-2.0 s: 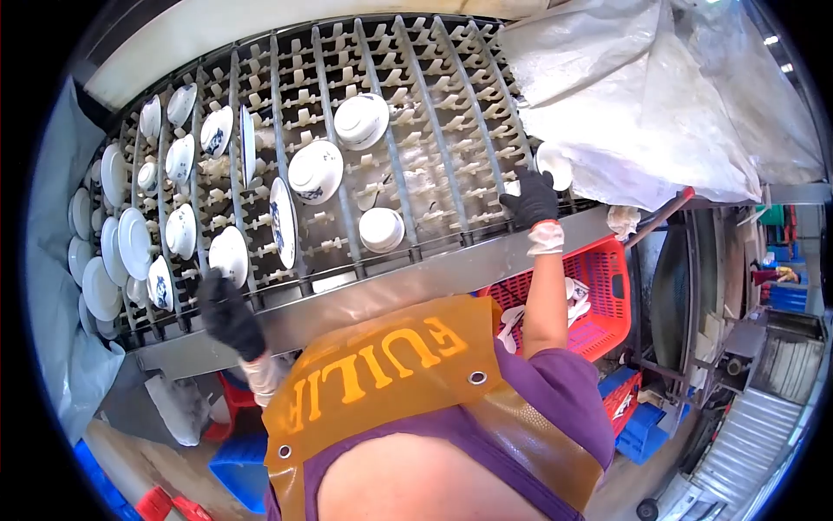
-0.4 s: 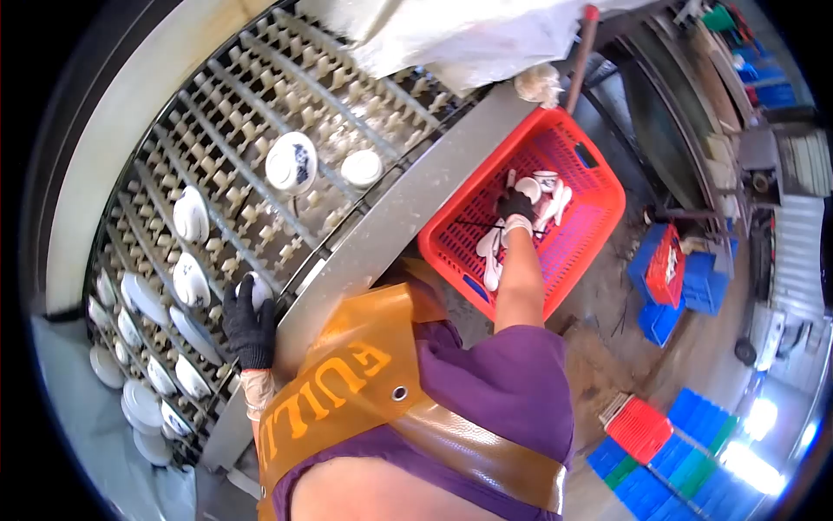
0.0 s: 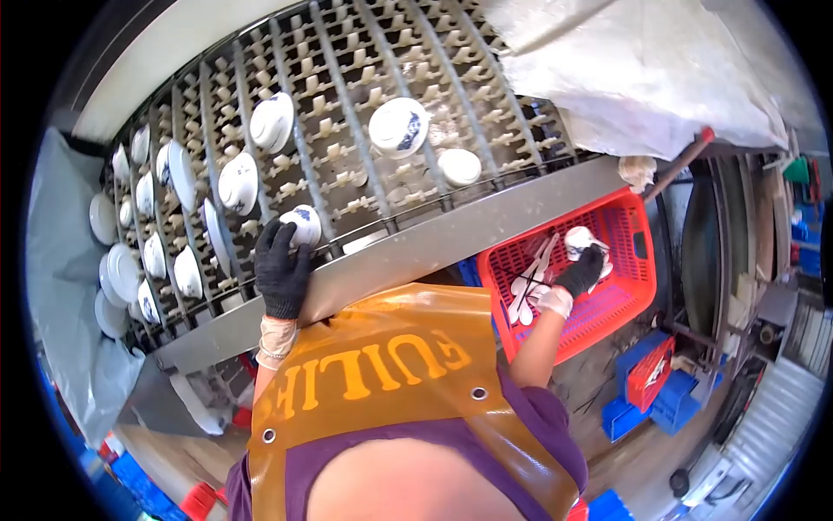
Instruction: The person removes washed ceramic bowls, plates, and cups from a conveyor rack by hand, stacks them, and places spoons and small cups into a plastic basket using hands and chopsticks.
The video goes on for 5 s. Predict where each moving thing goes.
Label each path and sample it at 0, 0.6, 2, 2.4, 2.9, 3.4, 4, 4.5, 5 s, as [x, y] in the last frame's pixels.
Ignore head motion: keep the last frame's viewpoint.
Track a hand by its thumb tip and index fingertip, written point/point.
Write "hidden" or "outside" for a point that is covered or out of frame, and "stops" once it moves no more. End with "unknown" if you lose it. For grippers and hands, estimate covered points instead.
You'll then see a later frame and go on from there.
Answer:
small blue-patterned bowl: [579, 242] [347, 193] stops
clear drinking glass: hidden hidden [527, 145] [508, 134] stops
clear drinking glass: hidden hidden hidden hidden hidden [617, 185] [558, 156] stops
left hand: [301, 248]/[290, 226] [307, 242]/[294, 225] [333, 250]/[330, 243] [342, 245]/[334, 239] [345, 248]/[335, 240] [366, 240]/[355, 235] [393, 232]/[383, 228] [405, 227]/[396, 223] [424, 222]/[414, 216]
right hand: [587, 245]/[588, 242] [387, 172]/[383, 152] [550, 168]/[554, 162] [580, 271]/[588, 263] [574, 270]/[589, 260] [608, 192]/[637, 175] [622, 229]/[631, 229] [602, 232]/[609, 235] [629, 167]/[644, 145]

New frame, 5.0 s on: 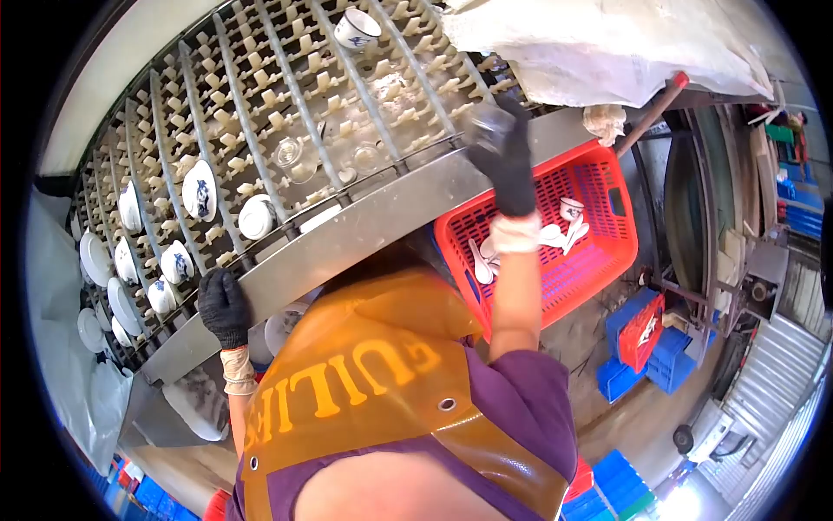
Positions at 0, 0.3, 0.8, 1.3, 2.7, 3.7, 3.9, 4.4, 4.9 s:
black chopsticks: [531, 236] [531, 236] [531, 236] [581, 184] [651, 163] [307, 379] [283, 391] [342, 198] [455, 109]
clear drinking glass: [488, 126] [403, 112] [411, 124] stops
white ceramic cup: [480, 276] [480, 276] [480, 276] [480, 276] [480, 276] [480, 276] [480, 276] [480, 276] [581, 207]
white ceramic cup: [570, 208] [570, 208] [570, 208] [570, 208] [570, 208] [570, 208] [570, 208] [570, 208] [595, 191]
left hand: [227, 278]/[223, 272] [232, 274]/[229, 267] [244, 264]/[243, 260] [254, 257]/[250, 254] [340, 250]/[334, 236] [313, 423]/[316, 410] [327, 382]/[332, 368] [394, 255]/[397, 237] [491, 166]/[490, 160]
right hand: [465, 148]/[491, 107] [433, 119]/[444, 102] [519, 238]/[523, 234] [527, 192]/[533, 193] [571, 177]/[572, 177] [334, 374]/[318, 357] [376, 346]/[364, 325] [561, 218]/[568, 207] [601, 196]/[602, 191]

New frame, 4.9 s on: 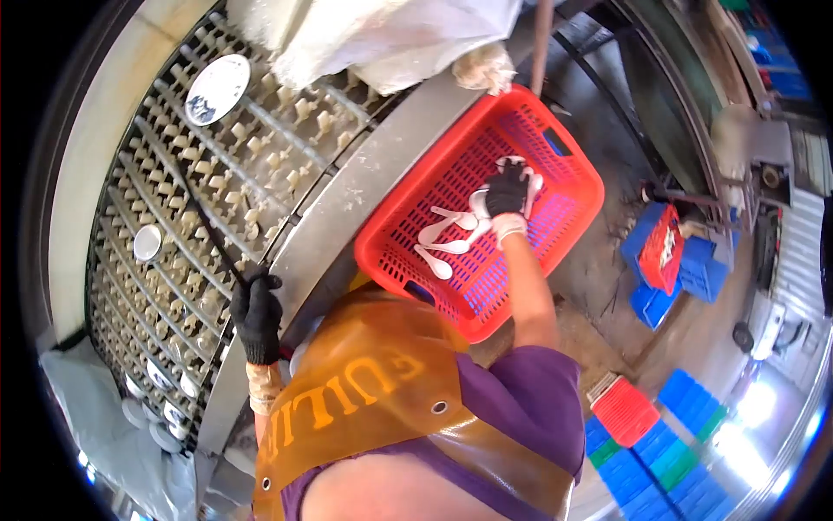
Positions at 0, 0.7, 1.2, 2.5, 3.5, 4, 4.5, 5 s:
black chopsticks: [215, 241] [174, 315] [175, 341] [183, 182] [166, 341] [165, 298] [178, 286] [185, 272]
white ceramic cup: [482, 203] [330, 200] [250, 229] stops
white ceramic cup: [512, 167] [352, 233] [198, 181] [218, 196] stops
blue-rimmed ceramic cup: [147, 242] [147, 242] [147, 242] [202, 241] stops
blue-patterned bowl: hidden hidden [242, 151] [240, 156] [264, 161] stops
blue-patterned saucer: hidden hidden hidden [212, 86] [255, 74] [228, 63] [234, 69] [234, 69]
blue-patterned plate: hidden hidden hidden hidden hidden [308, 51] [308, 65] [273, 48]
left hand: [255, 283]/[262, 269] [190, 315]/[208, 308] [182, 335]/[192, 323] [184, 222]/[184, 215] [193, 320]/[187, 307] [197, 282]/[194, 268] [213, 271]/[210, 257] [220, 254]/[219, 238]
right hand: [494, 185]/[496, 177] [344, 229]/[334, 219] [209, 177]/[188, 161] [267, 162]/[249, 164] [246, 68]/[237, 63] [220, 42]/[228, 32] [317, 41]/[310, 31] [309, 83]/[301, 78]

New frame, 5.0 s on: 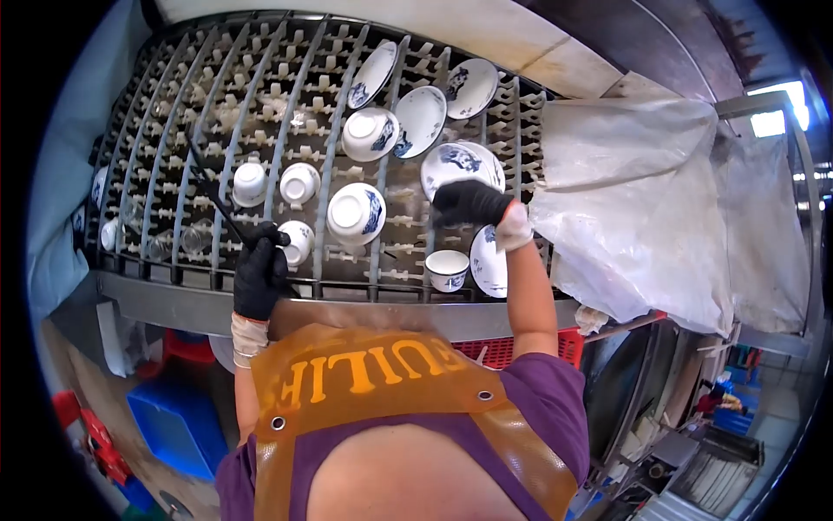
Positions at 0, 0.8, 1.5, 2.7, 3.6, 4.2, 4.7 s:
black chopsticks: [224, 211] [250, 218] [282, 226] [468, 266] [513, 314] [537, 168] [530, 148]
blue-patterned plate: [462, 173] [410, 200] stops
blue-patterned saucer: hidden [468, 169] [464, 152] stops
small blue-rimmed bowl: [446, 270] [446, 270] [433, 263] [439, 257] [403, 256] stops
blue-patterned plate: [489, 260] [489, 260] [489, 260] [506, 267] [529, 254] [529, 242] [529, 242]
white ceramic cup: hidden hidden hidden hidden [538, 174] [559, 165] [559, 165]
white ceramic bowl: hidden hidden hidden hidden [595, 196] [597, 189] [572, 126]
left hand: [264, 242]/[274, 229] [295, 249]/[304, 233] [319, 252]/[329, 236] [440, 283]/[444, 243] [532, 271]/[531, 273] [534, 204]/[525, 191] [524, 180]/[518, 176]
right hand: [443, 218]/[442, 203] [485, 159]/[496, 148] [445, 265]/[436, 242] [523, 244]/[524, 234] [542, 195]/[560, 174] [574, 193]/[589, 174] [581, 128]/[587, 119]

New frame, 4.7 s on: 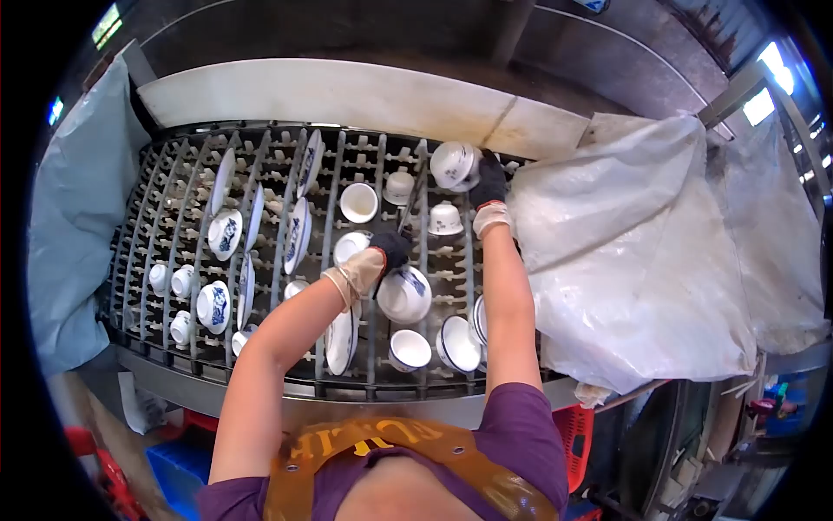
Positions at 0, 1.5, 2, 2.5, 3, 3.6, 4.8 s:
black chopsticks: [410, 208] [401, 158] [414, 239] [431, 330] [336, 342] [342, 341] [498, 276]
white ceramic cup: [358, 202] [352, 218] stops
white ceramic bowl: hidden [495, 301] [464, 275] [463, 281] [463, 281] [463, 281] [467, 269]
blue-rimmed ceramic cup: [409, 349] [409, 349] [410, 351] [394, 369] [391, 357] stops
blue-patterned bowl: hidden [538, 274] [538, 274] [538, 274] [529, 268] [547, 267] [528, 290]
left hand: [407, 249]/[404, 245] [370, 182]/[373, 173] [402, 357]/[409, 338] [401, 359]/[402, 348] [364, 365]/[370, 346] [365, 365]/[370, 350] [486, 293]/[487, 260]
right hand: [477, 165]/[481, 150] [493, 299]/[497, 275] [467, 312]/[471, 306] [472, 348]/[479, 330] [529, 277]/[537, 256] [576, 257]/[572, 257] [564, 305]/[568, 281]

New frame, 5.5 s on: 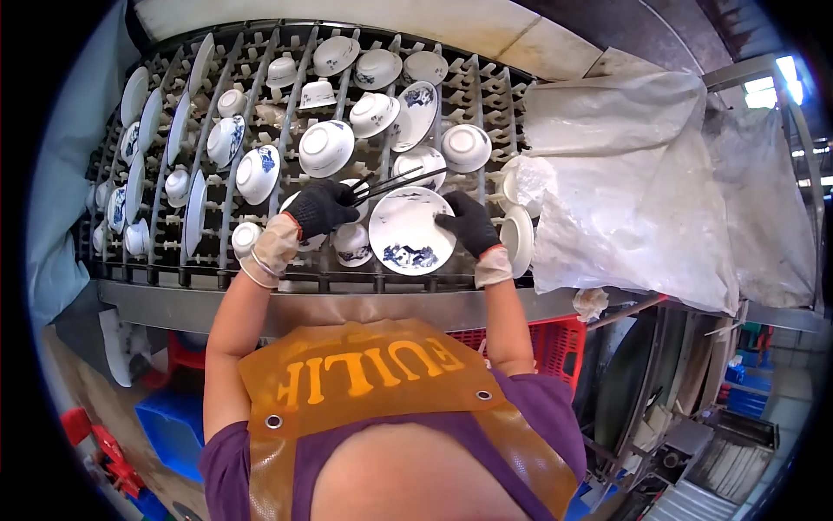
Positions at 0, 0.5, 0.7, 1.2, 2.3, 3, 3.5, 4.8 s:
black chopsticks: [388, 184] [411, 154] [389, 186] hidden [190, 253] [210, 263] [229, 245] [278, 255]
blue-patterned plate: [413, 231] [411, 245] [433, 246] [464, 227] stops
blue-patterned saucer: hidden hidden hidden [521, 243] [542, 189] [514, 124] stops
white ceramic saucer: hidden hidden hidden hidden [575, 141] [567, 147] [563, 149] [540, 100]
left hand: [353, 211]/[353, 194] [378, 181]/[376, 169] [353, 226]/[354, 207] [307, 252]/[306, 241] [212, 275]/[227, 266] [265, 286]/[233, 265] [272, 275]/[263, 256] [308, 278]/[313, 262]
right hand: [441, 219]/[446, 202] [444, 253]/[439, 230] [464, 246]/[464, 230] [512, 231]/[533, 219] [543, 184]/[553, 159] [550, 133]/[561, 115] [571, 160]/[580, 135] [554, 157]/[553, 144]

